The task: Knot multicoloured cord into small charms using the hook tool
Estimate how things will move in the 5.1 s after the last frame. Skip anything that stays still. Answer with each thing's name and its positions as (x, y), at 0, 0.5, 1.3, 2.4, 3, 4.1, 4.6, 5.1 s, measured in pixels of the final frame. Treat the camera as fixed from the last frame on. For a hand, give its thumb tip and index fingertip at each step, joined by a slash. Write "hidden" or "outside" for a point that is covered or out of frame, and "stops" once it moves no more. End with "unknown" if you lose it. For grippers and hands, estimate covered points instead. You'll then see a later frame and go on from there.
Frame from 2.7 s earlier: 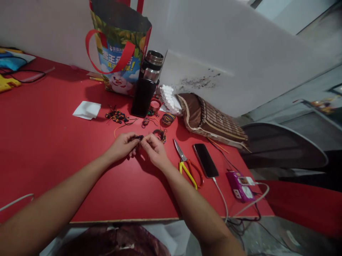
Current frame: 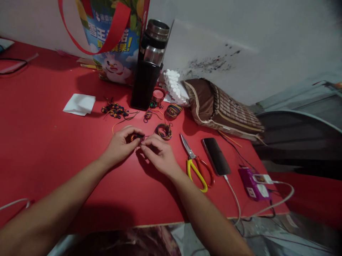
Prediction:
multicoloured knotted cord charm: (138, 138) (138, 140) (140, 140) (142, 142) stops
left hand: (141, 139)/(144, 136) (145, 142)/(144, 141) (142, 139)/(142, 136) (145, 143)/(143, 141) (148, 145)/(146, 144) (143, 143)/(144, 143) (141, 143)/(143, 141) (144, 146)/(141, 143)
right hand: (142, 146)/(142, 149) (145, 145)/(144, 148) (142, 148)/(143, 151) (142, 156)/(144, 161) (143, 158)/(143, 161) (144, 154)/(145, 158) (144, 156)/(146, 161) (144, 158)/(146, 163)

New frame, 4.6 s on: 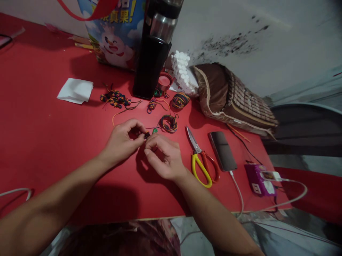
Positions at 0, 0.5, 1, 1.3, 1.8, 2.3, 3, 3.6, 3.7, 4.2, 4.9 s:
left hand: (144, 136)/(146, 134) (147, 139)/(144, 135) (143, 137)/(142, 127) (144, 135)/(141, 127) (144, 133)/(143, 128) (147, 134)/(150, 134) (145, 140)/(149, 139) (149, 141)/(148, 133) (148, 141)/(148, 132) (148, 136)/(150, 125) (150, 136)/(147, 131)
right hand: (147, 150)/(149, 156) (147, 152)/(150, 157) (146, 153)/(150, 160) (150, 144)/(151, 148) (151, 137)/(148, 135) (151, 137)/(149, 139) (148, 145)/(150, 150) (152, 143)/(152, 148) (152, 143)/(152, 146) (149, 141)/(151, 142) (149, 142)/(151, 142)

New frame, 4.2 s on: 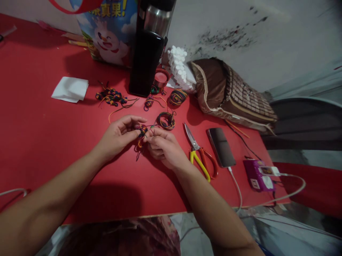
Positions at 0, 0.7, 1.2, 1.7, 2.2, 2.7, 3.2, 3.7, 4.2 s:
left hand: (144, 134)/(146, 122) (147, 134)/(144, 129) (138, 133)/(142, 134) (141, 136)/(146, 139) (147, 133)/(141, 130) (146, 130)/(144, 131) (147, 134)/(143, 130) (151, 137)/(143, 131) (146, 128)/(140, 126)
right hand: (146, 139)/(147, 139) (146, 140)/(147, 139) (148, 135)/(150, 136) (148, 131)/(152, 135) (148, 130)/(151, 133) (150, 127)/(151, 133) (148, 130)/(151, 133) stops

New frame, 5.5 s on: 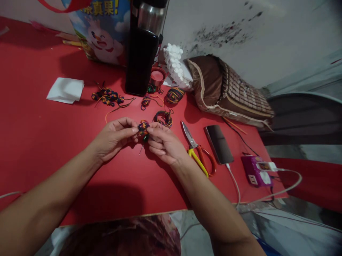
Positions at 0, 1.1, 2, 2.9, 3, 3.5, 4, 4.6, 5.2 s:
left hand: (142, 129)/(135, 129) (144, 138)/(139, 136) (147, 139)/(139, 137) (144, 135)/(142, 133) (144, 134)/(141, 134) (147, 137)/(141, 135) (142, 132)/(137, 132) (142, 133)/(137, 135) (143, 131)/(137, 132)
right hand: (147, 129)/(152, 128) (140, 133)/(149, 135) (140, 135)/(146, 135) (141, 132)/(147, 135) (141, 133)/(147, 135) (145, 131)/(154, 133) (142, 134)/(146, 133) (141, 134)/(146, 132) (144, 133)/(147, 130)

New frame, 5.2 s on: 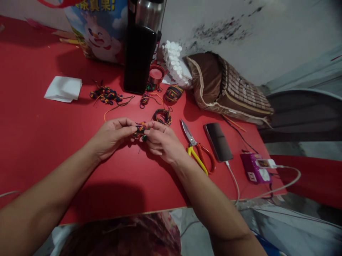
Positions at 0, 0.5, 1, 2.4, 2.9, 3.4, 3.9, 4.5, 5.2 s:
left hand: (142, 129)/(136, 130) (138, 124)/(132, 125) (144, 131)/(139, 122) (144, 135)/(140, 123) (138, 129)/(137, 118) (138, 128)/(137, 119) (144, 135)/(144, 121) (143, 141)/(149, 128) (138, 128)/(142, 125)
right hand: (143, 131)/(146, 128) (143, 127)/(148, 129) (147, 124)/(155, 130) (140, 136)/(146, 133) (141, 132)/(144, 131) (140, 133)/(146, 130) (142, 129)/(153, 135) (145, 128)/(157, 133) (145, 132)/(143, 131)

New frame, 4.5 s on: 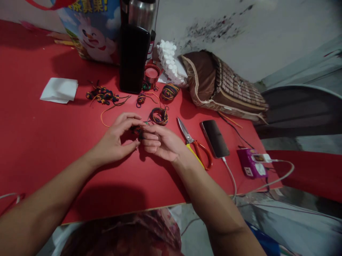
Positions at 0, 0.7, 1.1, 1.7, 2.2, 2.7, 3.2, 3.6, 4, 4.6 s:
multicoloured knotted cord charm: (137, 130) (133, 130) (135, 132) (139, 133) (137, 133) (138, 133) (136, 129) (137, 131) (122, 114) (113, 108)
left hand: (140, 139)/(146, 126) (134, 127)/(138, 124) (139, 133)/(139, 126) (140, 138)/(142, 134) (137, 137)/(139, 130) (141, 135)/(141, 131) (143, 132)/(141, 130) (139, 129)/(137, 129) (123, 115)/(120, 114) (117, 107)/(110, 109)
right hand: (141, 126)/(153, 132) (142, 131)/(139, 129) (144, 128)/(143, 132) (140, 126)/(147, 129) (144, 122)/(148, 127) (147, 121)/(148, 126) (148, 119)/(149, 124) (149, 120)/(151, 124) (152, 127)/(143, 126) (133, 136)/(131, 135)

